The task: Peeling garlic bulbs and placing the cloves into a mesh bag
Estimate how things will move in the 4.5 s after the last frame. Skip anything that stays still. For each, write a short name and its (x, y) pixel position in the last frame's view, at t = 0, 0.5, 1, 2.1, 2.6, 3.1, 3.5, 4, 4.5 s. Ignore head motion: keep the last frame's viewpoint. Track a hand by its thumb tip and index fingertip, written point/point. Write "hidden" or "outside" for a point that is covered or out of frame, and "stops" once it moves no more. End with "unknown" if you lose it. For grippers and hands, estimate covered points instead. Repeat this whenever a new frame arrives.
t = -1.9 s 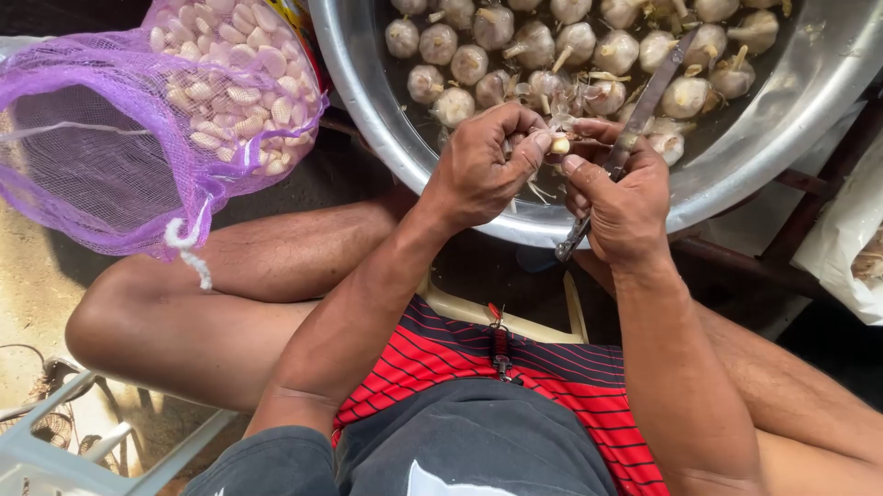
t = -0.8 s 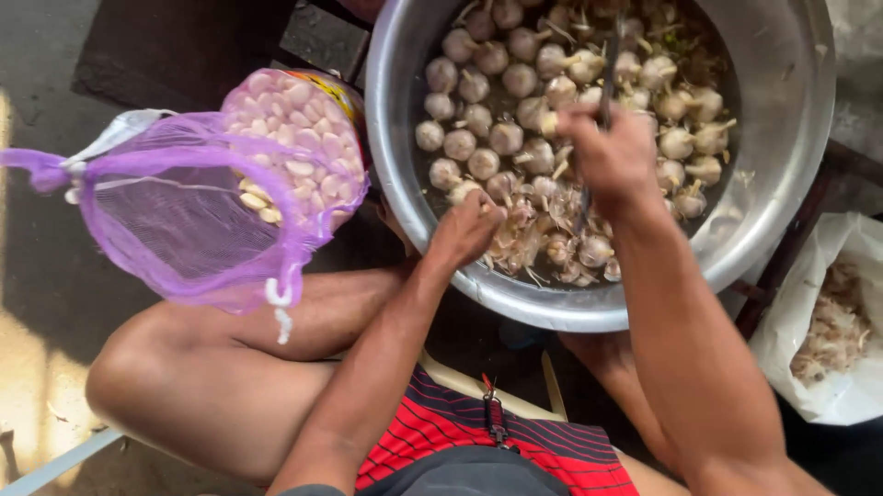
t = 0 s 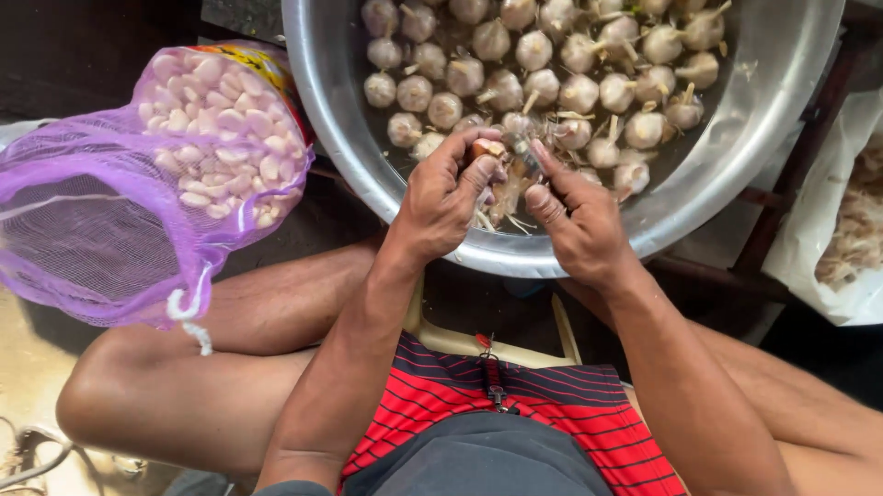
steel knife: (533, 163) (527, 193) (521, 202) (565, 218) (589, 209) (586, 206) (597, 200) (602, 198) (602, 191)
partial garlic bulb with pink skin: (486, 149) (513, 176) (514, 192) (531, 217) (538, 210) (544, 202) (551, 192) (553, 200) (561, 188)
small peeled garlic clove: hidden hidden hidden hidden hidden hidden hidden (539, 201) (496, 171)
left hand: (492, 155)/(498, 135) (517, 189)/(524, 165) (523, 201)/(526, 187) (537, 231)/(533, 201) (543, 233)/(530, 182) (532, 194)/(535, 198) (526, 187)/(522, 159) (547, 211)/(549, 182) (486, 161)/(509, 163)
right hand: (530, 183)/(527, 141) (539, 209)/(526, 162) (539, 217)/(525, 201) (566, 184)/(563, 193) (540, 207)/(548, 202) (546, 199)/(550, 207) (551, 196)/(551, 199) (550, 201)/(558, 204) (558, 186)/(566, 187)

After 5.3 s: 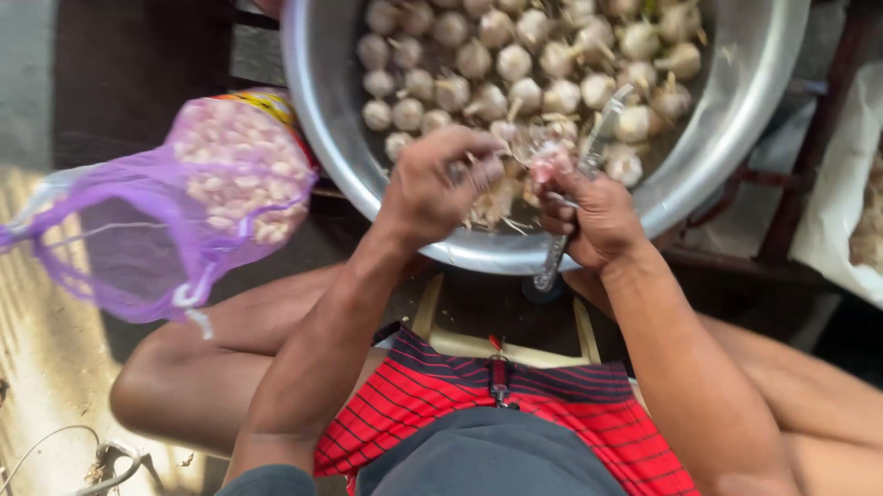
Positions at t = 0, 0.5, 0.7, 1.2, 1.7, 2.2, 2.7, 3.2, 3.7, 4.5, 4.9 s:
steel knife: (582, 179) (572, 195) (576, 192) (578, 188) (594, 188) (588, 186) (590, 186) (585, 188) (595, 188) (577, 184) (568, 188)
partial garlic bulb with pink skin: (549, 163) (544, 176) (542, 173) (535, 168) (543, 169) (543, 172) (537, 175) (543, 172) (548, 183) (523, 175) (525, 183)
left hand: (503, 163)/(502, 143) (532, 192)/(529, 192) (524, 192)/(521, 194) (522, 194)/(520, 184) (513, 180)/(509, 187) (485, 171)/(493, 167) (517, 170)/(516, 178) (526, 173)/(531, 176) (539, 180)/(544, 198) (512, 180)/(511, 189) (519, 179)/(519, 196)
right hand: (551, 157)/(545, 178) (544, 176)/(541, 196) (538, 180)/(542, 197) (536, 176)/(546, 188) (540, 176)/(561, 181) (534, 185)/(543, 171) (536, 178)/(544, 179) (551, 165)/(544, 175) (566, 170)/(550, 190) (521, 185)/(530, 166) (521, 195)/(528, 177)

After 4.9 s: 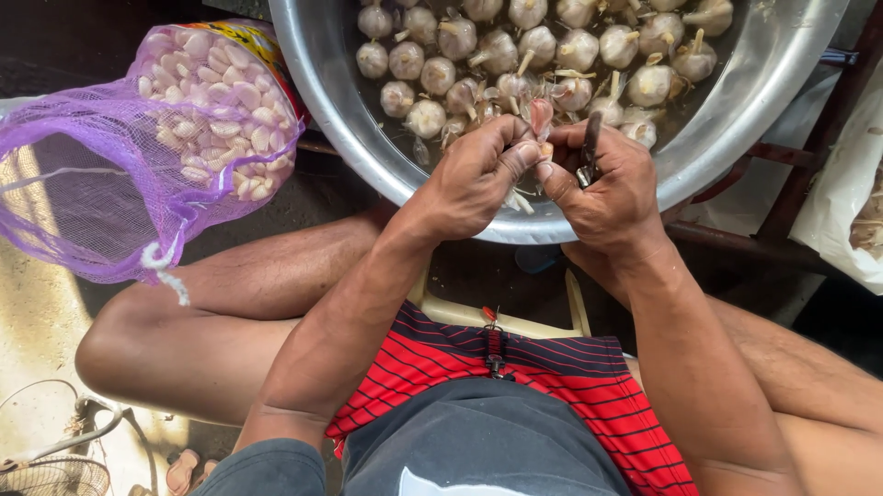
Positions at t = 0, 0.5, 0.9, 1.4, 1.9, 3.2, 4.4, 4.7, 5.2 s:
steel knife: (589, 152) (609, 139) (629, 138) (619, 139) (591, 106) (567, 111) (584, 166) (585, 158) (531, 143)
partial garlic bulb with pink skin: (542, 143) (567, 143) (572, 135) (569, 131) (545, 97) hidden hidden hidden hidden
garlic piece with orange-brown skin: hidden hidden hidden hidden hidden (489, 102) (547, 158) (540, 143) (492, 143)
left hand: (538, 138)/(535, 157) (526, 130)/(531, 153) (528, 161)/(526, 136) (461, 98)/(477, 86) (500, 109)/(500, 104) (480, 107)/(479, 53) (506, 100)/(519, 124) (486, 147)/(481, 113) (483, 138)/(499, 134)
right hand: (537, 157)/(546, 137) (570, 153)/(556, 131) (575, 149)/(576, 120) (575, 146)/(570, 117) (548, 111)/(544, 86) (499, 129)/(513, 84) (536, 174)/(524, 138) (526, 154)/(539, 131) (512, 151)/(491, 170)

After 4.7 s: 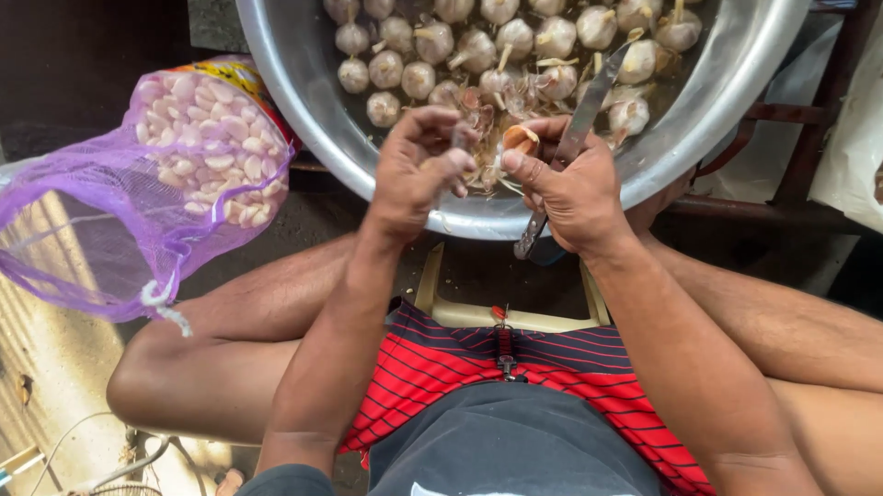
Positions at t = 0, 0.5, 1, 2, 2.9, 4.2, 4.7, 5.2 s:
steel knife: (566, 149) (509, 141) (480, 155) (485, 156) (525, 184) (544, 167) (552, 161) (577, 137)
garlic piece with orange-brown skin: (519, 139) (473, 145) (465, 145) (476, 161) (488, 182) (493, 157) (498, 156) (529, 142)
left hand: (464, 151)/(455, 118) (462, 141)/(479, 135) (464, 143)/(474, 144) (484, 173)/(484, 165) (493, 186)/(486, 159) (479, 160)/(483, 135) (475, 155)/(482, 157) (440, 139)/(427, 122)
right hand: (505, 152)/(517, 127) (489, 151)/(474, 172) (488, 168)/(475, 132) (500, 170)/(498, 169) (524, 146)/(521, 155) (510, 171)/(503, 158) (500, 170)/(507, 149) (537, 153)/(530, 130)

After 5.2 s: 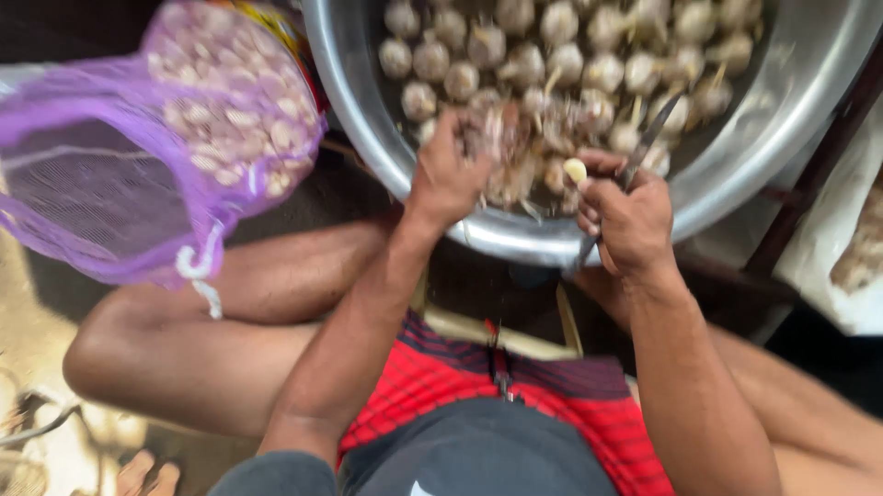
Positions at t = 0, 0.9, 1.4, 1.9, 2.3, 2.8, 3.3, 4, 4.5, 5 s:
steel knife: (624, 176) (574, 178) (608, 214) (610, 223) (609, 224) (617, 206) (623, 213) (620, 208) (635, 206) (632, 208)
garlic clove with thin skin: hidden (516, 161) (576, 193) (576, 199) (577, 200) (574, 205) (583, 197) (575, 203) (587, 194) (580, 201)
left hand: (490, 148)/(478, 128) (519, 174)/(519, 147) (585, 202)/(590, 195) (579, 194)/(566, 201) (578, 201)/(582, 203) (567, 179)/(559, 185) (580, 200)/(564, 205) (551, 173)/(550, 180) (573, 197)/(559, 214) (566, 177)/(558, 180)
right hand: (581, 183)/(578, 160) (530, 172)/(527, 153) (579, 191)/(564, 179) (579, 193)/(571, 197) (581, 194)/(571, 195) (578, 207)/(574, 192) (586, 197)/(582, 189) (573, 205)/(570, 184) (580, 201)/(591, 193) (578, 211)/(581, 176)

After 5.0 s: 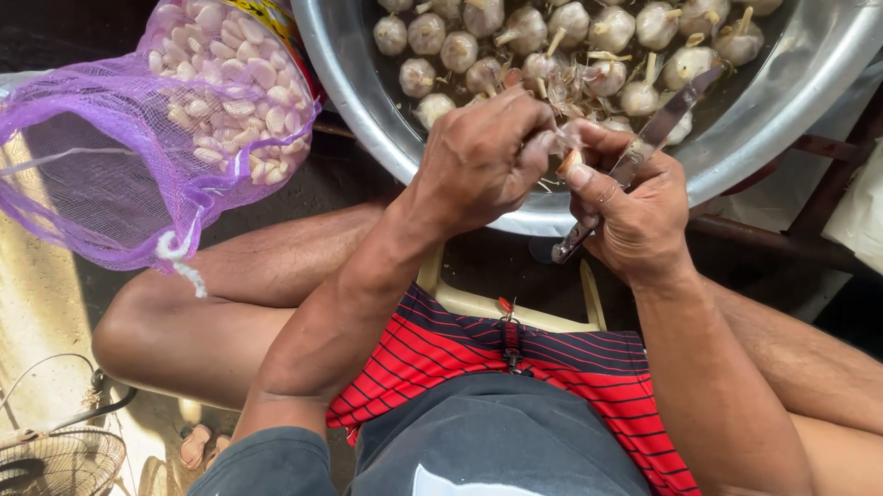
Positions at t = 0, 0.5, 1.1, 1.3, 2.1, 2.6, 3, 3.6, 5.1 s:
steel knife: (631, 163) (638, 167) (635, 163) (635, 160) (633, 160) (606, 53) outside (624, 135) (599, 156)
garlic clove with thin skin: (570, 158) (574, 154) (563, 157) (573, 153) (580, 144) (552, 60) hidden hidden hidden
garlic bulb with stem: hidden hidden hidden hidden hidden hidden (452, 101) (565, 142) (557, 152)
left hand: (548, 132)/(540, 136) (559, 154)/(553, 159) (537, 146)/(545, 143) (576, 161)/(568, 115) (523, 104)/(522, 87) (495, 114)/(488, 103) (463, 112)/(465, 75) (563, 158)/(573, 101) (563, 169)/(575, 143)
right hand: (569, 170)/(575, 132) (570, 160)/(583, 153) (564, 169)/(583, 144) (564, 165)/(580, 149) (574, 155)/(583, 130) (534, 84)/(552, 62) outside (546, 172)/(566, 110) (565, 158)/(562, 135)

